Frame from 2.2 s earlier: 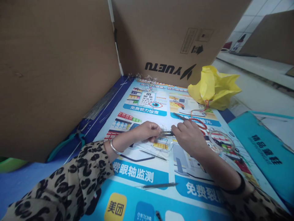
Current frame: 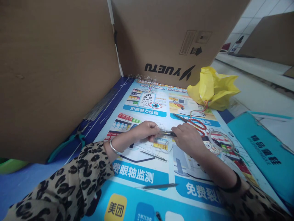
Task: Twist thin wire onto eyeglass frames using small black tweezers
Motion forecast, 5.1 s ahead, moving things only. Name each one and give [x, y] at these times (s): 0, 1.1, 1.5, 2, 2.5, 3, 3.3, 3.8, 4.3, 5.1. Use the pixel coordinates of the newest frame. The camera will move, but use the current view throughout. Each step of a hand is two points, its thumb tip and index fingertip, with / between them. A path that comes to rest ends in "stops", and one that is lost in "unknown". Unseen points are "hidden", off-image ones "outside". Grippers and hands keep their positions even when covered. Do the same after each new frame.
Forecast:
small black needle-nose pliers: [170, 133] [172, 131] [174, 129] [171, 126] stops
left hand: [161, 132]/[157, 134] [160, 131]/[156, 133] [160, 130]/[155, 133] [154, 126]/[153, 128] [152, 127]/[152, 127] [154, 127]/[153, 128] [154, 129]/[154, 130] [153, 127]/[151, 124] [159, 128]/[163, 126] [160, 132]/[167, 132]
right hand: [175, 134]/[174, 132] [178, 132]/[174, 129] [181, 126]/[180, 126] [178, 124]/[177, 124] [178, 127]/[175, 127] [179, 124]/[178, 122] [179, 124]/[177, 122] [178, 129]/[176, 129] stops

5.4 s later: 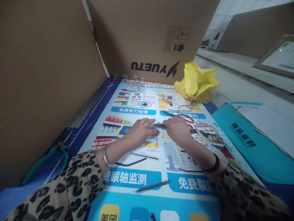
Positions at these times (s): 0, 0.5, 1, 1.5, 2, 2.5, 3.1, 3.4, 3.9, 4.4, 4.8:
left hand: [150, 134]/[158, 133] [149, 131]/[156, 129] [150, 129]/[152, 123] [152, 130]/[149, 127] [156, 132]/[152, 132] [156, 132]/[153, 132] [157, 133]/[153, 132] [155, 131]/[156, 129] [155, 132]/[158, 132] [154, 136]/[157, 134] [156, 134]/[153, 139]
right hand: [169, 126]/[167, 126] [168, 126]/[167, 126] [168, 127]/[166, 127] [169, 126]/[166, 125] [172, 123]/[170, 124] [170, 124]/[170, 125] [172, 122]/[172, 123] [172, 124]/[172, 125] [172, 126]/[171, 128] [172, 128]/[170, 130] [169, 128]/[167, 130]

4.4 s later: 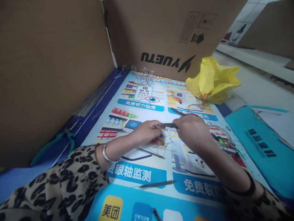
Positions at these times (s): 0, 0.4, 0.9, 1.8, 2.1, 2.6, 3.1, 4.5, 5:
left hand: [163, 133]/[165, 131] [164, 131]/[161, 136] [162, 130]/[161, 134] [160, 130]/[160, 134] [162, 129]/[160, 133] [161, 130]/[160, 132] [159, 129]/[159, 132] [158, 130]/[160, 133] [159, 131]/[159, 134]
right hand: [182, 127]/[179, 129] [178, 127]/[175, 128] [177, 127]/[174, 126] [176, 129]/[171, 127] [174, 130]/[168, 128] [173, 130]/[166, 127] [176, 127]/[173, 126] [176, 131]/[172, 130] [175, 130]/[172, 128]

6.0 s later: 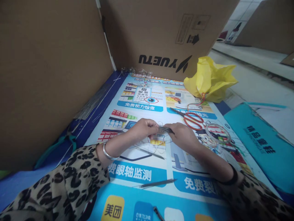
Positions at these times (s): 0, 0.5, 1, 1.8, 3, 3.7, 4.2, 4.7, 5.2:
right hand: [171, 131]/[164, 127] [174, 127]/[171, 127] [173, 129]/[171, 130] unknown

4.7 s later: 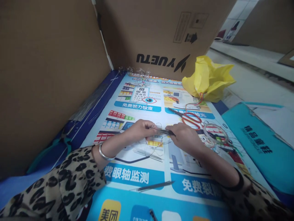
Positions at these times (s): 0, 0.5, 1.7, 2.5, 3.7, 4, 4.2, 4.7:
small black needle-nose pliers: [166, 132] [167, 133] [168, 130] [167, 129] [167, 127] [168, 128] [170, 127] [168, 128]
left hand: [159, 132]/[158, 134] [158, 130]/[156, 136] [159, 127]/[156, 133] [158, 125]/[155, 132] [159, 125]/[156, 132] [156, 126]/[156, 122] [154, 124]/[151, 120] [152, 122]/[151, 124]
right hand: [172, 133]/[167, 130] [174, 129]/[171, 129] [176, 131]/[173, 130] [174, 131]/[171, 128] [175, 127]/[171, 121] [174, 130]/[170, 125] [174, 129]/[169, 125] [167, 129]/[164, 129]

